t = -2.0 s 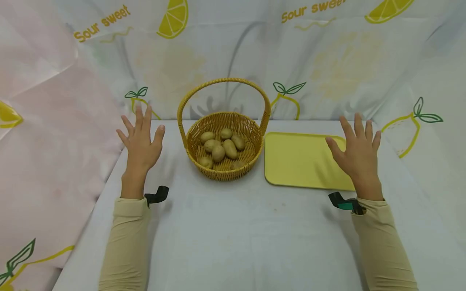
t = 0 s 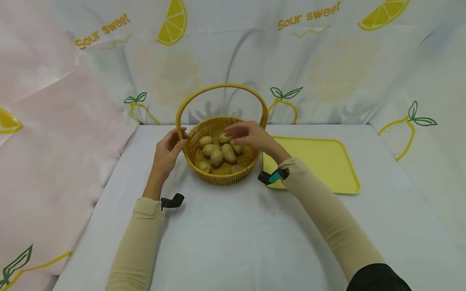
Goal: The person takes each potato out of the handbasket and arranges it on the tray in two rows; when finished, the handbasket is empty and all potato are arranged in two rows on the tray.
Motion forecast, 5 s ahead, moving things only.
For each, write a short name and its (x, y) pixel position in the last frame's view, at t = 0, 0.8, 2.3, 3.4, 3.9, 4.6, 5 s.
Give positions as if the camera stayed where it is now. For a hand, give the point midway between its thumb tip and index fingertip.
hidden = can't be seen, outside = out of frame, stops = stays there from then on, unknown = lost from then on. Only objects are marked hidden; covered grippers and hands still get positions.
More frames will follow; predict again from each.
light brown potato: (216, 158) (216, 158) (218, 150) (228, 142) (241, 145) (264, 142) (273, 139)
right hand: (224, 137) (210, 148) (211, 147) (223, 143) (235, 144) (258, 142) (269, 139)

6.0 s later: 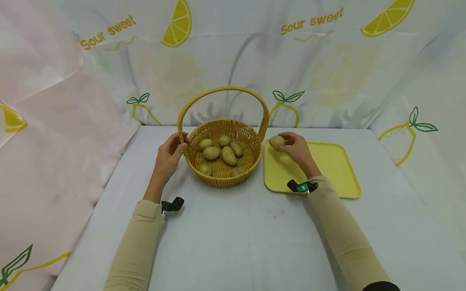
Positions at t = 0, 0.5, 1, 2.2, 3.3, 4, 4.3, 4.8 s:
right hand: (273, 141) (273, 143) (271, 145) (277, 133) (244, 128) (229, 131) (227, 132) (225, 133)

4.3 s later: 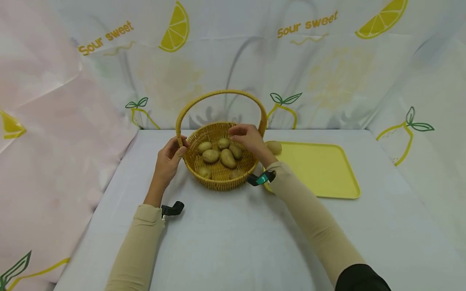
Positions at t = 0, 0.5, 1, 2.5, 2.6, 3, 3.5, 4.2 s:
light brown potato: (236, 151) (236, 151) (236, 151) (231, 147) (230, 146) (230, 144) (232, 142) (236, 140)

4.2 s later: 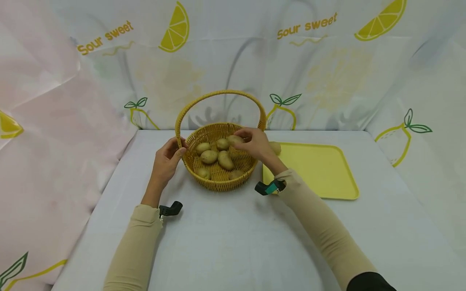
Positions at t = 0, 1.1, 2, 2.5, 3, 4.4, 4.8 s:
light brown potato: (235, 141) (250, 143) (281, 144) (291, 142) (293, 145) (293, 151) (293, 151)
right hand: (230, 140) (246, 141) (276, 143) (287, 142) (290, 143) (290, 150) (289, 147)

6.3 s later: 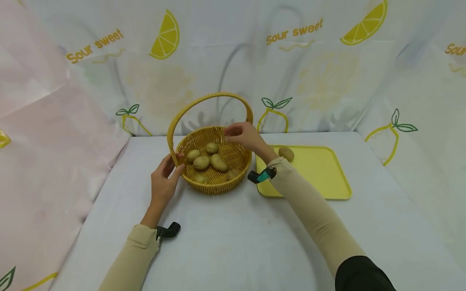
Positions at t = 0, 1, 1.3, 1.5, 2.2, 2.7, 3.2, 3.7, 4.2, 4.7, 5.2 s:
light brown potato: (212, 148) (212, 148) (212, 148) (211, 148) (211, 147) (211, 143) (212, 142) (213, 142) (217, 142) (222, 143) (228, 146)
right hand: (221, 135) (204, 139) (204, 140) (205, 142) (205, 147) (206, 142) (206, 141) (206, 142) (211, 142) (216, 143) (223, 145)

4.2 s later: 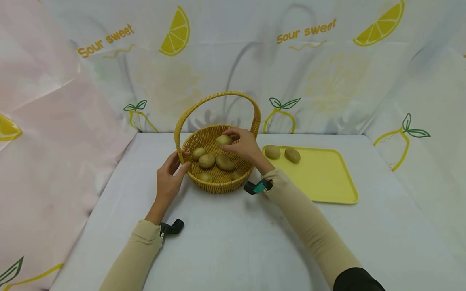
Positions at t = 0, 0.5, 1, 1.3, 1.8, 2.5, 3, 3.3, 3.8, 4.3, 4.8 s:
light brown potato: (224, 141) (230, 142) (235, 145) (240, 147) (249, 150) (266, 150) (280, 147) (288, 146) (298, 145) (305, 146) (306, 151)
right hand: (217, 141) (223, 142) (230, 145) (235, 146) (243, 148) (261, 150) (275, 147) (284, 144) (293, 143) (301, 144) (302, 149)

